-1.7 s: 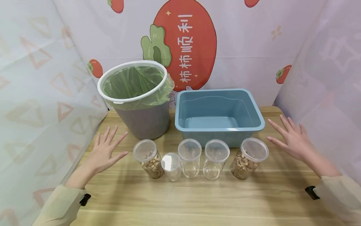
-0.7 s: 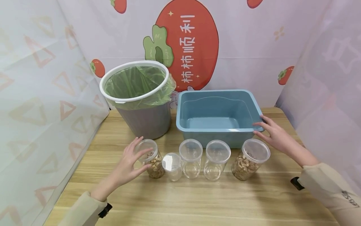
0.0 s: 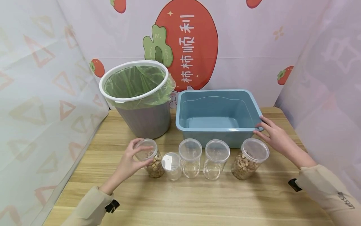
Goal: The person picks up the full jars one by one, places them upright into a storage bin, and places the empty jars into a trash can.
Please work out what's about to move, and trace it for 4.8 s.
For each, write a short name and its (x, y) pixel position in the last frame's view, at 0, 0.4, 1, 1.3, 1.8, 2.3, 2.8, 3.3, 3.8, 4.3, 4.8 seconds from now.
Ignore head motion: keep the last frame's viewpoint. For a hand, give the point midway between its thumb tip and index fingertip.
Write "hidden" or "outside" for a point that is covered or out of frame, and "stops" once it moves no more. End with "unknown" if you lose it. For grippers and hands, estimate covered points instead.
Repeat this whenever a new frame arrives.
clear lidded jar of nuts: (150, 159) (147, 146) (160, 114) (169, 99) (186, 93) (195, 105) (198, 112) (198, 114) (197, 116) stops
left hand: (151, 155) (149, 141) (161, 100) (175, 81) (195, 75) (204, 90) (207, 102) (206, 108) (204, 112) (202, 108) (214, 113)

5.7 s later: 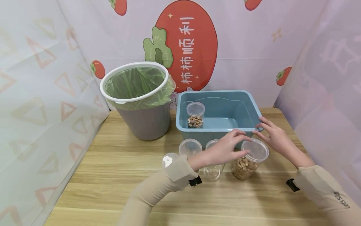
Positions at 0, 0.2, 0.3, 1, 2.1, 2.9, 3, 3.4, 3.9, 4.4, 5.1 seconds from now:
clear lidded jar of nuts: (248, 160) (248, 160) (248, 160) (249, 160) (248, 161) (250, 143) (250, 138) (247, 112) (232, 96) (224, 104) (220, 116)
left hand: (252, 147) (259, 153) (262, 156) (265, 159) (264, 157) (266, 131) (266, 124) (263, 89) (244, 75) (235, 89) (229, 110)

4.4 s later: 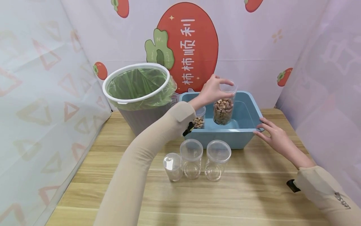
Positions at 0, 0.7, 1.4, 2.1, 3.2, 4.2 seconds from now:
clear lidded jar of nuts: (225, 105) (220, 117) (216, 119) (215, 119) stops
left hand: (235, 90) (229, 111) (226, 117) (219, 115) (161, 109) (117, 101)
right hand: (258, 132) (257, 132) (258, 132) (257, 130) (237, 134) (222, 151)

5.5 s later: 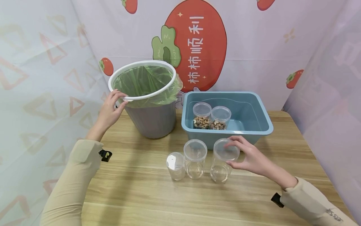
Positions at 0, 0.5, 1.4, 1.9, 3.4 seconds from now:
tall empty clear jar: (223, 161) (230, 151) (228, 114) (208, 87) (160, 64)
right hand: (226, 156) (234, 143) (236, 96) (215, 65) (161, 42)

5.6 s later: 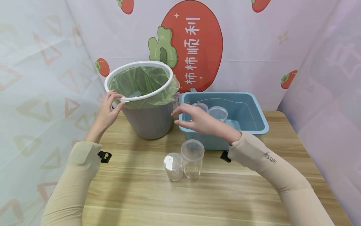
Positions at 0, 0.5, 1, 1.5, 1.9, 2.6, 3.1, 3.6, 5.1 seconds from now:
tall empty clear jar: (192, 159) (192, 159) (192, 159) (192, 159) (192, 159) (193, 159) (194, 153) (195, 138) (186, 93)
right hand: (174, 121) (184, 141) (189, 153) (191, 156) (191, 157) (190, 155) (194, 147) (197, 135) (203, 82)

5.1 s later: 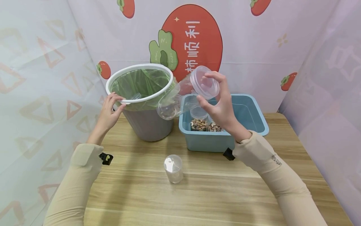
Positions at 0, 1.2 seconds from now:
tall empty clear jar: (185, 95) (165, 63)
right hand: (203, 84) (175, 48)

